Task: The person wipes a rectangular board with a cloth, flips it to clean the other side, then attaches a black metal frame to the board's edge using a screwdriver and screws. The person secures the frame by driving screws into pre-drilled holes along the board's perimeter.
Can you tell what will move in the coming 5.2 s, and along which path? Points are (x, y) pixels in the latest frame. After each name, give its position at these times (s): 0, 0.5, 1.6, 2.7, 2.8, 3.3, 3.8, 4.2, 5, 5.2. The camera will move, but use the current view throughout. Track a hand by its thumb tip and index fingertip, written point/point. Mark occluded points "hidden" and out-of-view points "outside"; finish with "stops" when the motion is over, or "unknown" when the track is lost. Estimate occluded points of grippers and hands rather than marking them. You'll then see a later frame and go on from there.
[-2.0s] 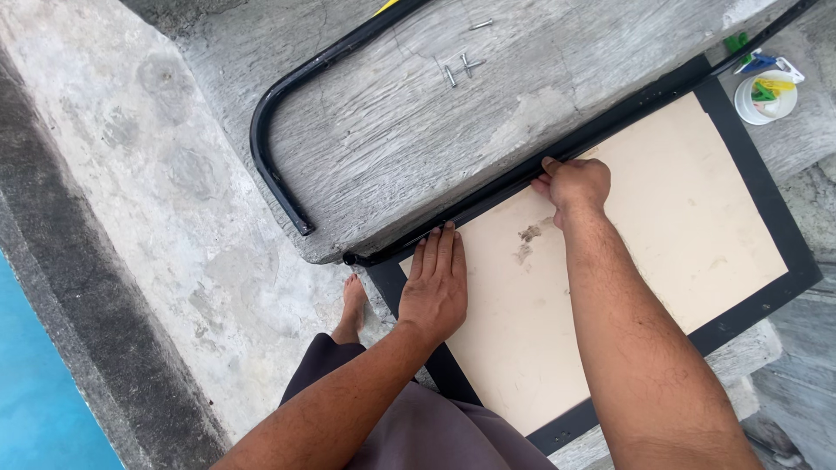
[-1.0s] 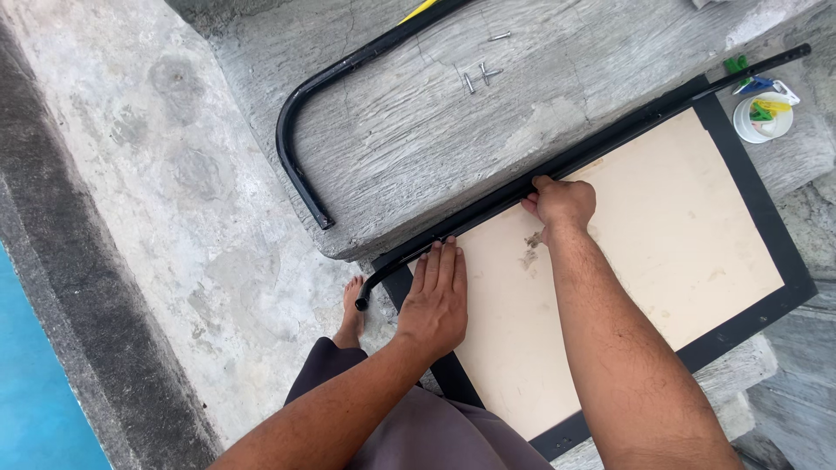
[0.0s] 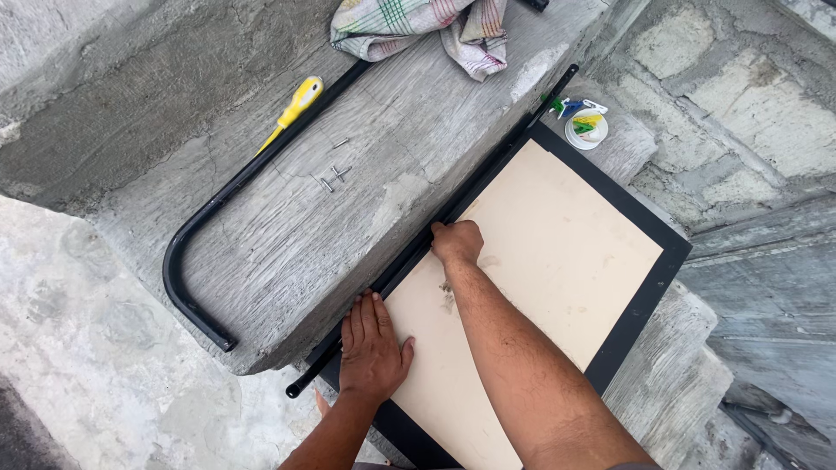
yellow screwdriver: (291, 112) (291, 112) (302, 120) (376, 63) (414, 88) (448, 313) (445, 343) (467, 342) stops
silver screw: (341, 172) (341, 172) hidden hidden hidden (443, 353) (387, 371) (374, 343) (395, 344) (401, 348)
left hand: (409, 336)/(373, 295) (426, 322)/(387, 282) (427, 335)/(384, 282) (438, 341)/(405, 290) (423, 328)/(411, 292) (445, 361)/(444, 348) (384, 362)/(385, 359) (369, 342)/(377, 334) (390, 343)/(398, 341) (394, 346)/(405, 346)
right hand: (433, 227)/(436, 241) (435, 219)/(444, 228) (274, 112)/(266, 109) (298, 70)/(297, 68) (374, 111)/(381, 103) (452, 353)/(450, 343) (446, 376)/(443, 363) (466, 395)/(462, 374) (480, 394)/(462, 374) (478, 393)/(456, 376)

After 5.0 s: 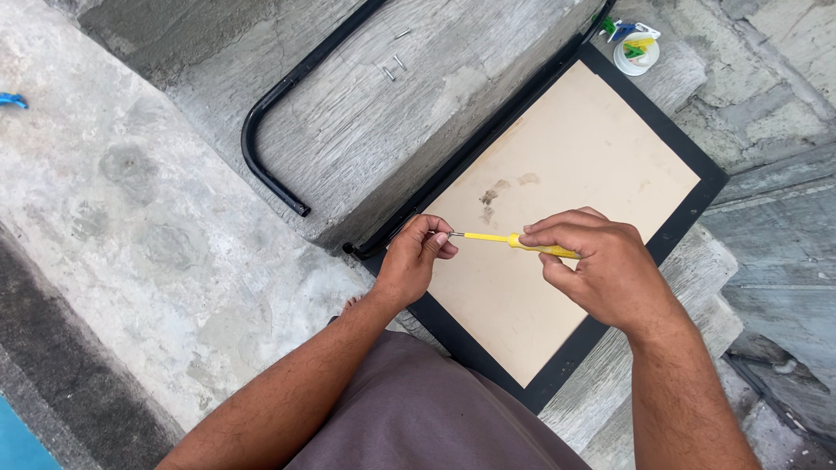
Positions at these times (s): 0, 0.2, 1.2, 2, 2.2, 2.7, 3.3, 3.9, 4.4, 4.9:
yellow screwdriver: (517, 242) (512, 241) (484, 218) (436, 192) (436, 192) (438, 197) (439, 198) (441, 201) (432, 184) (418, 187)
silver screw: (449, 234) (452, 241) (442, 226) (422, 204) (424, 203) (425, 208) (426, 209) (414, 201) (408, 190) (410, 195)
left hand: (442, 234)/(449, 234) (444, 241)/(453, 243) (438, 231)/(437, 223) (424, 206)/(422, 200) (424, 208)/(423, 201) (426, 207)/(424, 202) (428, 210)/(426, 206) (420, 296)/(389, 304) (379, 240)/(369, 232) (373, 239)/(359, 234)
right hand: (541, 258)/(525, 241) (538, 260)/(519, 244) (487, 219)/(492, 213) (438, 198)/(444, 189) (439, 198)/(445, 190) (441, 202)/(446, 195) (441, 205)/(447, 196) (451, 207)/(453, 200) (439, 188)/(440, 179) (418, 178)/(424, 164)

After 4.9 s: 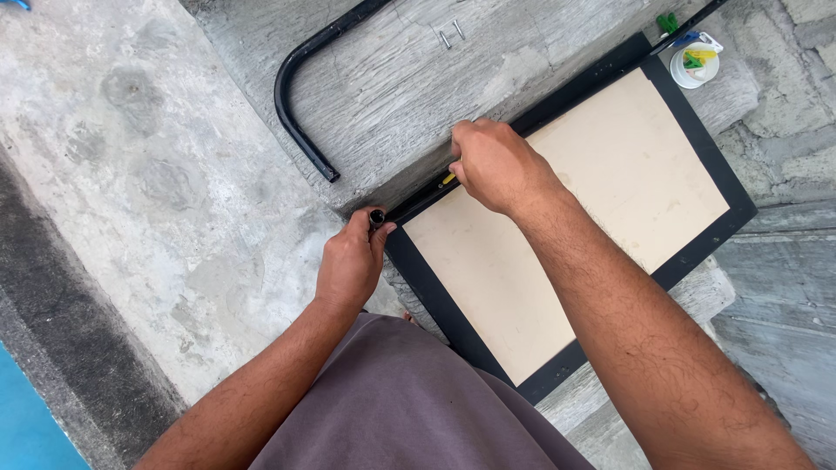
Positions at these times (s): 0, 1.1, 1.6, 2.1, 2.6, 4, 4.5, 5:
bent black metal tube: (528, 127) (539, 159) (540, 165) (541, 166) (545, 167) (537, 158) (539, 151) (538, 147)
silver screw: (440, 185) (442, 200) (441, 206) (440, 207) (442, 206) (439, 204) (440, 201) (438, 197)
left hand: (391, 225)/(377, 216) (381, 225)/(368, 222) (379, 222)/(366, 223) (377, 224)/(365, 226) (374, 223)/(364, 228) (384, 238)/(366, 242) (385, 229)/(373, 220) (383, 236)/(372, 225)

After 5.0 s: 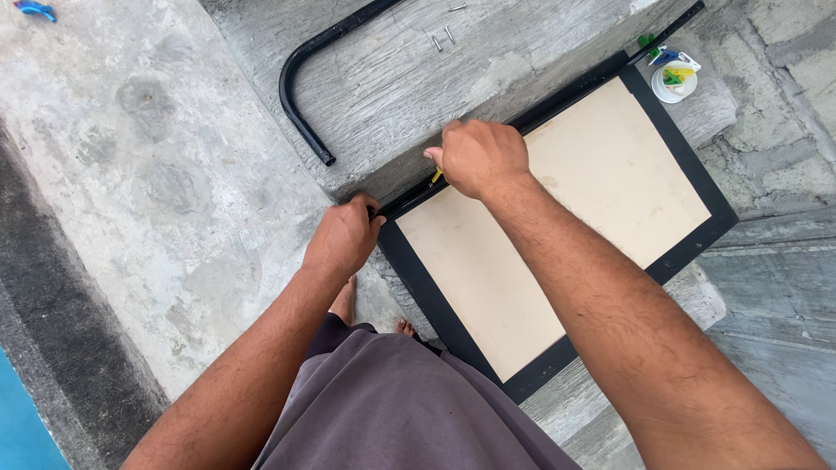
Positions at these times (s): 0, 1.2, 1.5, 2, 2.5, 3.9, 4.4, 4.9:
bent black metal tube: (517, 127) (492, 123) (495, 128) (518, 126) (514, 131) stops
right hand: (431, 156)/(464, 153) (441, 156)/(467, 143) (431, 158)/(471, 164) (429, 154)/(467, 168) (433, 154)/(465, 171) (429, 163)/(463, 168) (431, 166)/(460, 162) (446, 156)/(457, 148)

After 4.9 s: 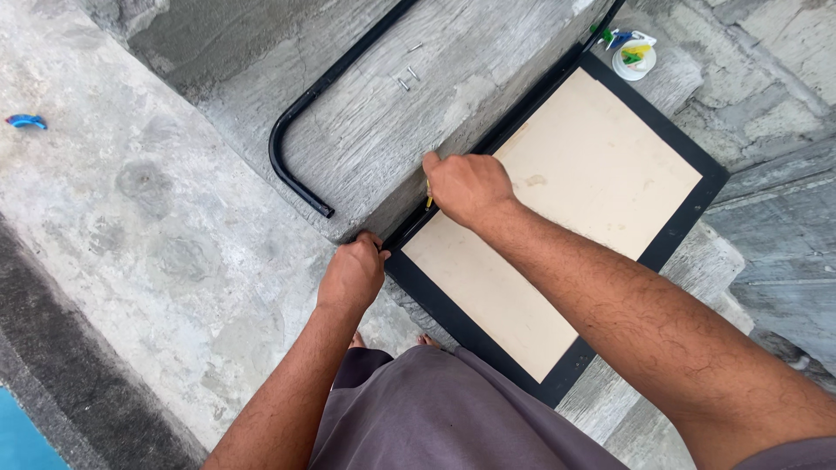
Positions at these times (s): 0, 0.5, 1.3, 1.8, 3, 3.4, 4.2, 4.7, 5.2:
bent black metal tube: (491, 145) (490, 147) (485, 145) (488, 141) (489, 145) (495, 148) (525, 136) (503, 149) (496, 145)
yellow screwdriver: (430, 196) (428, 201) (426, 208) (429, 202) hidden hidden (489, 171) (465, 190) (443, 205)
left hand: (388, 252)/(374, 250) (388, 252)/(375, 250) (386, 251)/(374, 250) (386, 251)/(373, 251) (387, 254)/(376, 250) (385, 259)/(367, 246) (476, 295)/(465, 254) (469, 262)/(433, 223) (468, 258)/(435, 222)
right hand: (437, 180)/(445, 170) (418, 193)/(437, 179) (416, 194)/(452, 194) (427, 185)/(453, 187) (423, 193)/(446, 198) (424, 200)/(442, 189) (483, 175)/(495, 166) (461, 194)/(477, 181) (434, 193)/(457, 183)

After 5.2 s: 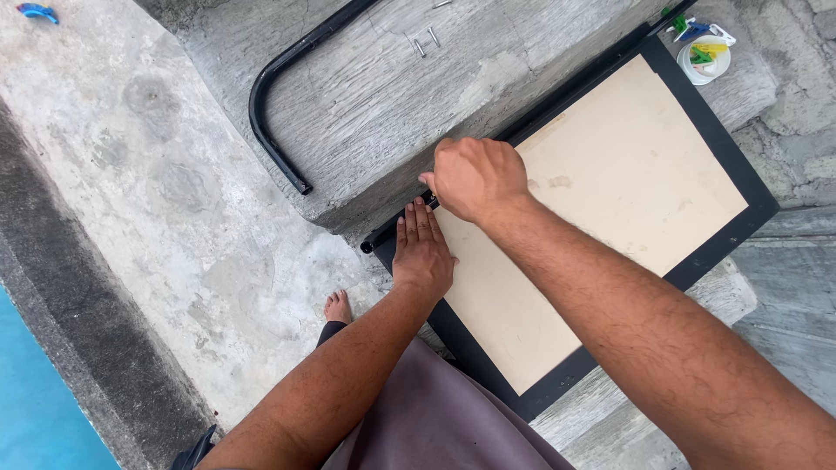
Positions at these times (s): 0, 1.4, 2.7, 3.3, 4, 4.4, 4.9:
bent black metal tube: (512, 133) (518, 116) (525, 113) (519, 138) stops
yellow screwdriver: (432, 197) hidden (427, 187) (575, 238) (642, 383) (606, 390) (586, 383)
left hand: (454, 254)/(426, 207) (436, 237)/(424, 201) (437, 239)/(426, 201) (479, 129)/(466, 115) (410, 35)/(410, 15) (508, 242)/(516, 239) (518, 265)/(526, 261)
right hand: (424, 181)/(454, 174) (425, 187)/(455, 179) (446, 186)/(450, 171) (586, 240)/(585, 237) (641, 405)/(628, 397) (603, 398)/(583, 393) (587, 389)/(571, 391)

